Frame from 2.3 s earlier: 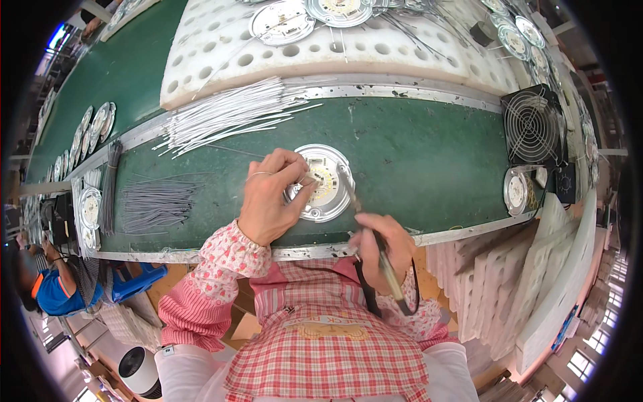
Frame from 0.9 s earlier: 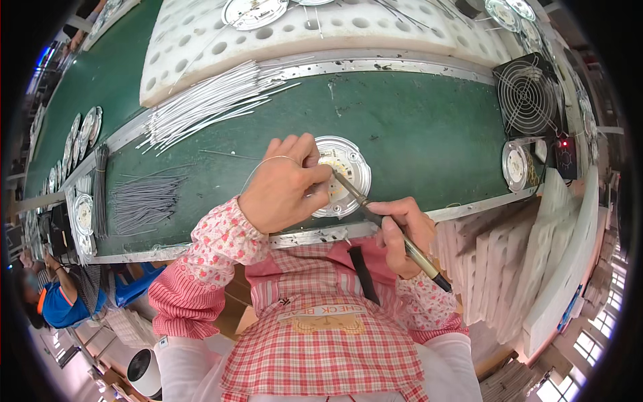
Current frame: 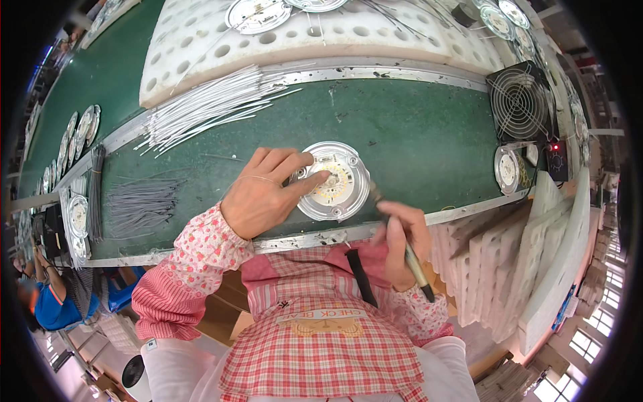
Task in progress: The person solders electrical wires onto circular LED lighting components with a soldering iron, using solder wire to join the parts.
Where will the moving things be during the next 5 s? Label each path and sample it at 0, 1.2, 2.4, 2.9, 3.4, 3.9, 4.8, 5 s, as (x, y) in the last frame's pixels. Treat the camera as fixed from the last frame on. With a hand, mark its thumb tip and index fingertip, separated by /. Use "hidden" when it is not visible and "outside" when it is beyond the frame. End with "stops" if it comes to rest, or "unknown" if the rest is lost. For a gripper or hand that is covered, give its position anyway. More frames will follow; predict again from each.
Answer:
soldering iron: (394, 229) (350, 195) (381, 201) (389, 191) (376, 140) (470, 15) (516, 154) (427, 153)
thin solder wire: (256, 177) (278, 226) (261, 170) (255, 148) hidden hidden hidden hidden
round LED module: (330, 181) (317, 153) (317, 153) (316, 155) (336, 141) hidden hidden hidden
round LED module: hidden hidden hidden hidden hidden (92, 118) (85, 131) (168, 164)
left hand: (296, 190)/(327, 175) (317, 233)/(310, 221) (317, 175)/(314, 178) (309, 159)/(309, 154) (220, 96)/(230, 96) (108, 120)/(77, 128) (72, 165)/(69, 133) (132, 157)/(124, 124)
right hand: (373, 226)/(377, 204) (334, 225)/(335, 214) (376, 197)/(367, 185) (377, 188)/(375, 174) (336, 180)/(367, 107) outside (498, 140)/(523, 114) (381, 175)/(421, 121)

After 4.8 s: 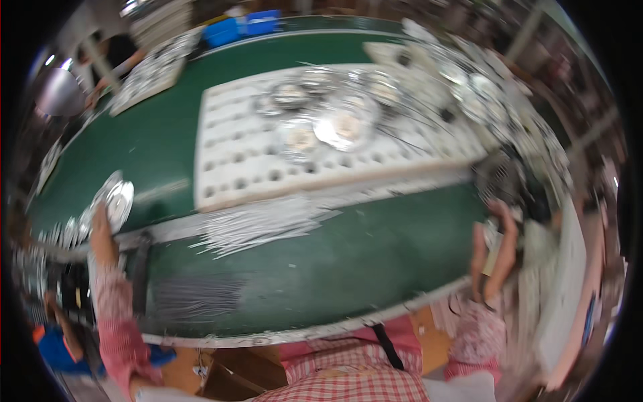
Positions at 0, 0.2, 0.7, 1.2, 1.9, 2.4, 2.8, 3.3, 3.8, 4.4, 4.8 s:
soldering iron: (496, 233) (434, 253) (471, 220) (426, 266) (380, 246) (386, 262) (370, 275) (382, 253) (389, 277) (384, 276) (385, 262)
thin solder wire: hidden hidden hidden hidden (237, 261) (264, 282) (261, 319) (253, 275) (336, 280) (338, 284) (338, 261)
round LED module: (120, 206) (230, 268) (414, 245) (377, 264) (372, 268) (369, 273) (371, 274) (372, 273) (380, 292) (375, 296) (363, 284)
round LED module: hidden (187, 212) (414, 200) stops
round LED module: hidden hidden (411, 240) (419, 254) stops
left hand: (104, 235)/(103, 203) (194, 257)/(191, 229) (429, 271)/(437, 246) (354, 311)/(366, 282) (240, 274)/(238, 268) (287, 287)/(283, 299) (304, 326)/(291, 330) (263, 270)/(264, 266) (359, 297)/(360, 287) (354, 300)/(360, 292) (350, 277)/(352, 274)
right hand: (483, 227)/(499, 203) (403, 273)/(428, 232) (470, 223)/(469, 202) (407, 290)/(414, 266) (380, 295)/(369, 243) (368, 298)/(373, 258) (359, 300)/(364, 288) (370, 302)/(369, 262) (401, 316)/(370, 258) (379, 338)/(368, 260) (343, 315)/(373, 255)

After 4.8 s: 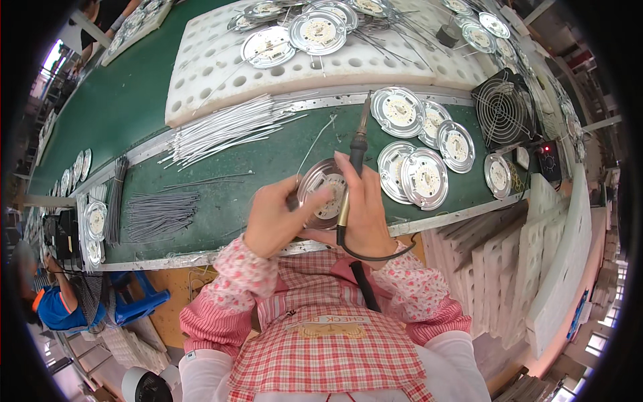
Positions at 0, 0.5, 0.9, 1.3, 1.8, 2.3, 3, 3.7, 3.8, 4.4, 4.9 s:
soldering iron: (355, 169) (395, 200) (389, 209) (387, 208) (390, 205) (390, 203) (395, 207) (365, 228) (369, 227) (383, 184) (372, 159)
thin solder wire: (301, 166) (232, 215) (255, 221) (256, 221) (275, 224) (276, 225) (272, 210) (289, 111) (283, 112) (283, 177) (304, 162)
round LED module: (327, 193) (324, 185) (324, 185) (324, 185) (324, 185) (324, 185) (326, 188) (330, 224) (330, 219) (346, 166) (337, 180)
gray lead wire: (265, 214) (252, 217) (242, 219) (242, 219) (242, 219) (242, 219) (242, 219) (254, 193) (256, 190) (268, 167) (278, 143)
white lead wire: hidden hidden hidden hidden hidden hidden hidden hidden (264, 114) (281, 181) (266, 190)
left hand: (313, 184)/(319, 184) (279, 201)/(267, 207) (298, 209)/(290, 218) (298, 207)/(289, 216) (309, 204)/(301, 210) (312, 204)/(304, 210) (303, 206)/(318, 183) (301, 121)/(301, 116) (309, 117)/(304, 115) (329, 175)/(330, 165) (318, 186)/(322, 172)
right hand: (306, 232)/(338, 157) (377, 209)/(377, 180) (389, 208)/(370, 198) (387, 209)/(369, 198) (390, 209)/(370, 196) (390, 204)/(369, 194) (398, 204)/(376, 197) (353, 254)/(355, 217) (362, 243)/(358, 224) (360, 192)/(371, 161) (334, 213)/(362, 132)

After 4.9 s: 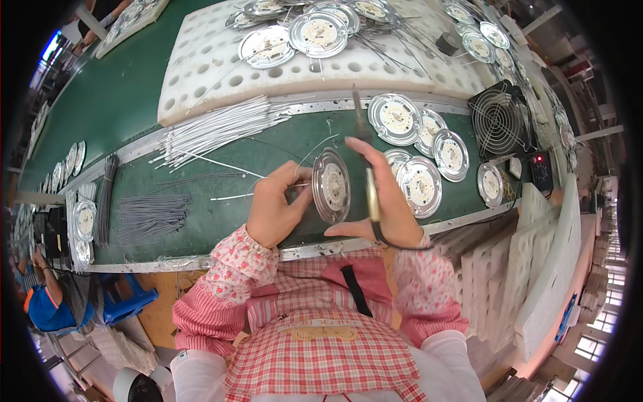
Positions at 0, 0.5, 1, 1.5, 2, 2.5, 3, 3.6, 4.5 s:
soldering iron: (368, 166) (345, 163) (380, 209) (384, 219) (386, 215) (388, 219) (360, 183) (437, 174) (343, 179)
thin solder wire: (298, 166) (296, 158) (257, 203) (272, 211) (285, 215) (271, 205) (262, 162) (231, 170) (183, 184)
round LED module: (332, 186) (321, 183) (325, 190) (325, 190) (325, 190) (326, 191) (328, 189) (267, 42) (262, 56)
round LED module: (418, 187) (418, 187) (418, 187) (418, 187) (418, 187) (418, 187) (418, 187) (420, 186) (328, 193)
gray lead wire: (273, 147) (278, 143) (308, 133) (308, 133) (308, 133) (308, 133) (310, 134) hidden hidden
white lead wire: (259, 194) (249, 198) (249, 187) (249, 187) (249, 187) (249, 187) (245, 196) (227, 106) (207, 98)
left hand: (312, 191)/(316, 177) (324, 183)/(306, 180) (301, 203)/(299, 207) (305, 208)/(302, 208) (324, 207)/(317, 205) (299, 204)/(319, 182) (303, 177)/(314, 145) (242, 35)/(233, 35) (243, 182)/(238, 176)
right hand: (328, 219)/(359, 139) (307, 218)/(335, 141) (346, 219)/(363, 185) (371, 214)/(360, 203) (368, 211)/(357, 203) (377, 215)/(367, 205) (324, 226)/(355, 153) (407, 221)/(431, 153) (329, 227)/(329, 163)

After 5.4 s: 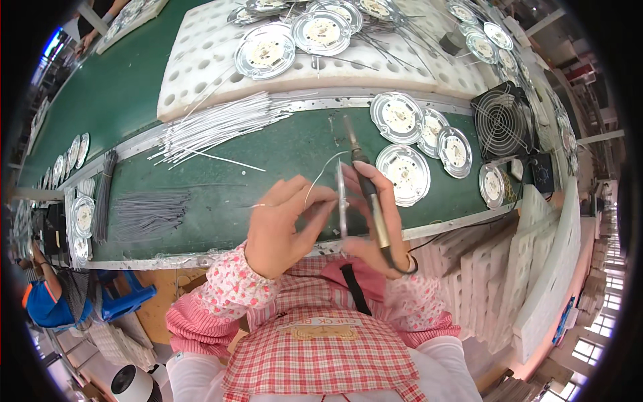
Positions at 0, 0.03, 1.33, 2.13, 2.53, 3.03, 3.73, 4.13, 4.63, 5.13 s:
soldering iron: (367, 186) (368, 186) (379, 210) (381, 206) (379, 206) (380, 214) (343, 203) (344, 217) (384, 228) (374, 223)
thin solder wire: (304, 201) (305, 199) (249, 218) (272, 220) (273, 219) (265, 216) (271, 245) (261, 255) (274, 243) (274, 229)
round LED module: (342, 201) (338, 199) (313, 185) stops
gray lead wire: (266, 206) (266, 207) (240, 206) (240, 206) (240, 206) (240, 206) hidden hidden hidden hidden
left hand: (326, 208)/(331, 197) (325, 209)/(331, 198) (293, 213)/(285, 215) (307, 210)/(300, 211) (306, 212)/(302, 209) (292, 209)/(310, 182) (314, 263)/(306, 244) (307, 268)/(295, 262) (307, 223)/(304, 228) (307, 215)/(303, 222)
right hand: (341, 245)/(358, 164) (332, 250)/(358, 166) (369, 205)/(358, 198) (371, 201)/(357, 198) (374, 201)/(361, 199) (374, 208)/(361, 201) (331, 228)/(329, 213) (337, 252)/(335, 237) (374, 225)/(368, 218) (366, 221)/(357, 214)

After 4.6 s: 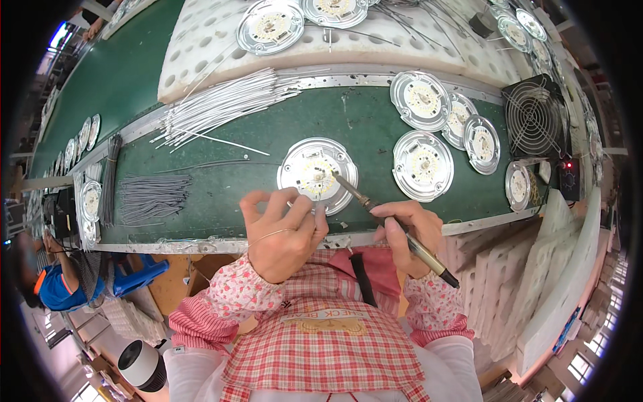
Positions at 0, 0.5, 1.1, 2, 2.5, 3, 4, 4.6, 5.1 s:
soldering iron: (396, 224) (385, 217) (384, 213) (365, 180) (395, 201) (396, 185) (360, 168) (393, 222) (390, 222)
thin solder wire: (276, 232) (277, 216) (278, 174) (215, 134) (191, 148) (281, 179) (263, 150) (268, 179) (282, 173)
round LED module: (318, 176) (318, 176) (318, 176) (337, 193) (365, 191) (358, 177) (326, 178) stops
gray lead wire: hidden hidden hidden hidden (299, 169) (278, 137) (383, 120) (383, 142) (383, 142)
white lead wire: (222, 142) (222, 142) (222, 142) (228, 151) (213, 141) (271, 189) (244, 189) (242, 184) (242, 184)
left hand: (313, 212)/(309, 217) (314, 203)/(309, 210) (308, 177)/(305, 174) (248, 157)/(251, 147) (234, 139)/(233, 137) (337, 188)/(342, 179) (335, 172)/(319, 165) (307, 194)/(302, 199) (317, 189)/(309, 191)
right hand: (385, 220)/(379, 211) (377, 215)/(368, 206) (372, 208)/(360, 199) (340, 228)/(354, 170) (366, 218)/(376, 192) (366, 187)/(382, 162) (316, 213)/(348, 137) (378, 220)/(368, 205) (373, 215)/(362, 203)

